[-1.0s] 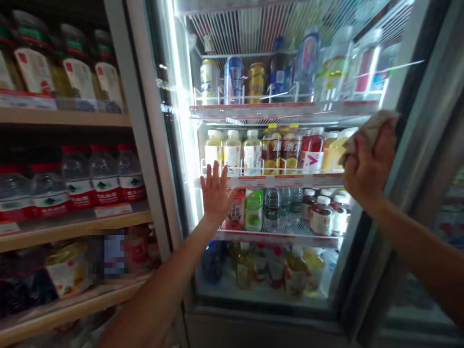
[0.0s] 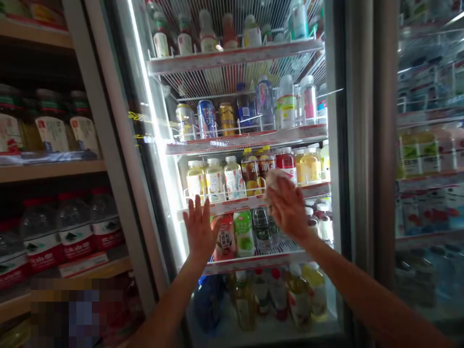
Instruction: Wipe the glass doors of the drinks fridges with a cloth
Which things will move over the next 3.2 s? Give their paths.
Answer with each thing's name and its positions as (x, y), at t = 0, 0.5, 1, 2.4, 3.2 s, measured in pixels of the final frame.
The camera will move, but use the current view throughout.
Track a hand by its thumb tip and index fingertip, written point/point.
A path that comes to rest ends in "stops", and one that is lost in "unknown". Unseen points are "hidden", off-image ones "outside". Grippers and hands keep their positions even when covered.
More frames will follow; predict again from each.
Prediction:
beige cleaning cloth: (278, 182) (316, 168) (280, 179) (291, 188) (229, 210)
right hand: (273, 202)/(268, 185) (288, 190)/(292, 172) (279, 199)/(281, 181) (287, 209)/(285, 192) (237, 227)/(224, 217)

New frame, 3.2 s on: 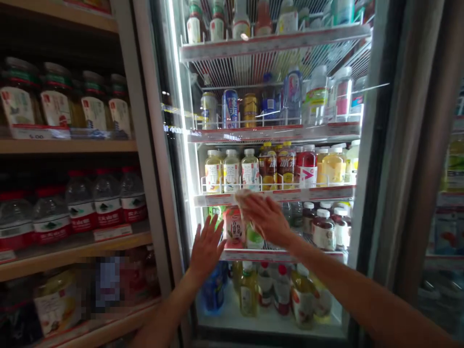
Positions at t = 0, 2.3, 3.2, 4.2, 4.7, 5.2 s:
beige cleaning cloth: (245, 200) hidden (254, 194) (265, 177) (236, 130) (253, 130)
right hand: (252, 217)/(240, 206) (307, 194)/(306, 176) (308, 194)/(309, 177) (307, 193)/(308, 176) stops

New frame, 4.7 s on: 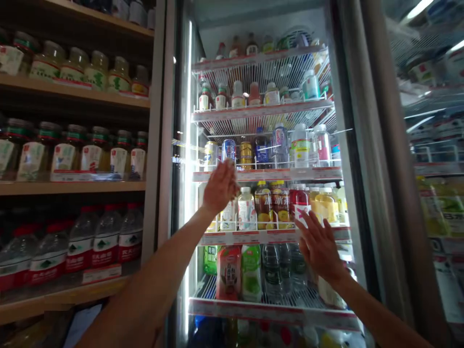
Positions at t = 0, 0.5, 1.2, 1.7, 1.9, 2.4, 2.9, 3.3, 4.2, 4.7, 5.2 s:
beige cleaning cloth: (232, 178) (245, 179) (243, 195) (266, 218) (276, 227) (332, 241) (318, 261) (338, 280) (248, 328) (224, 287) (228, 264)
left hand: (242, 189)/(245, 169) (251, 190)/(252, 170) (251, 240)/(234, 209) (244, 242)/(231, 218) (242, 267)/(233, 239) (234, 295)/(229, 265) (237, 291)/(228, 266) (237, 310)/(232, 284) (216, 330)/(218, 301) (193, 337)/(193, 305) (195, 331)/(195, 299)
right hand: (303, 237)/(297, 221) (303, 237)/(296, 221) (235, 210)/(233, 194) unknown

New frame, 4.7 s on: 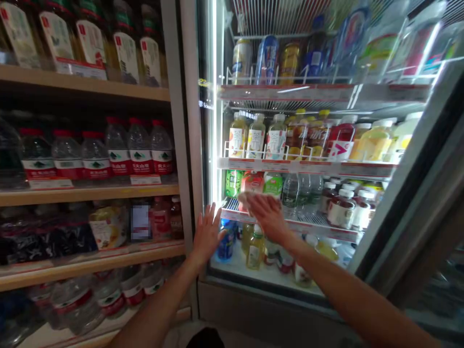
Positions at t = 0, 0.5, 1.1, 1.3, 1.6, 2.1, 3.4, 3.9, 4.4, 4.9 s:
beige cleaning cloth: (249, 200) (254, 184) (281, 194) (297, 196) (334, 174) (361, 204) (318, 197) (363, 178) (328, 167) (298, 174)
left hand: (222, 227)/(222, 210) (224, 224)/(223, 206) (249, 218)/(247, 198) (258, 222)/(255, 200) (261, 222)/(255, 199) (263, 223)/(262, 203) (278, 215)/(277, 195) (270, 208)/(268, 188) (265, 197)/(261, 178) (264, 197)/(260, 178)
right hand: (256, 220)/(244, 209) (253, 209)/(242, 195) (282, 209)/(272, 197) (292, 214)/(285, 201) (312, 203)/(314, 185) (336, 215)/(352, 200) (320, 212)/(317, 194) (331, 195)/(339, 176) (309, 188)/(314, 168) (309, 190)/(302, 174)

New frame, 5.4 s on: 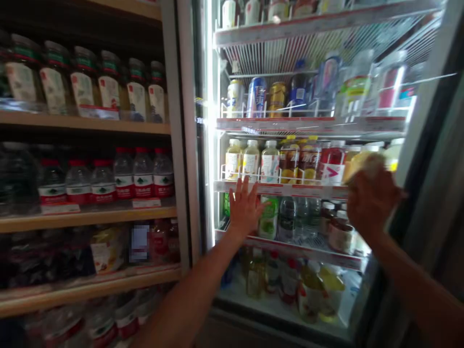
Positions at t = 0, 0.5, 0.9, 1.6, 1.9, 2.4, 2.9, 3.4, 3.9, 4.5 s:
beige cleaning cloth: (371, 170) (367, 161) (353, 153) (230, 140) (281, 146) (237, 113) (282, 87) (335, 58) (414, 139) (307, 97)
left hand: (265, 202)/(257, 181) (263, 203)/(256, 183) (270, 194)/(268, 174) (247, 146)/(242, 127) (281, 152)/(283, 134) (253, 122)/(251, 100) unknown
right hand: (342, 192)/(353, 171) (354, 184)/(377, 159) (336, 168)/(355, 145) (349, 161)/(361, 138) (351, 163)/(365, 139) (356, 141)/(371, 118) (357, 146)/(375, 120) (425, 120)/outside outside (371, 116)/(382, 88)

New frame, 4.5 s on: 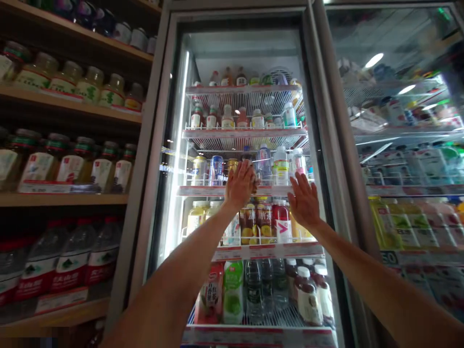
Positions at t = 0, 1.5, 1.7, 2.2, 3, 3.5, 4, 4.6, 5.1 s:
beige cleaning cloth: (249, 179) (180, 226) (187, 256) (190, 233) (259, 254) hidden hidden (228, 298) (181, 269)
left hand: (261, 192)/(263, 178) (186, 239)/(187, 222) (191, 258)/(195, 241) (200, 252)/(204, 234) (261, 257)/(267, 241) (307, 285)/(317, 270) (288, 295)/(301, 284) (226, 293)/(239, 281) (187, 282)/(191, 264)
right hand: (289, 193)/(290, 177) (235, 232)/(228, 218) (238, 231)/(231, 216) (251, 242)/(244, 224) (294, 259)/(292, 239) (324, 272)/(325, 250) (330, 284)/(330, 262) (265, 278)/(260, 258) (232, 280)/(224, 261)

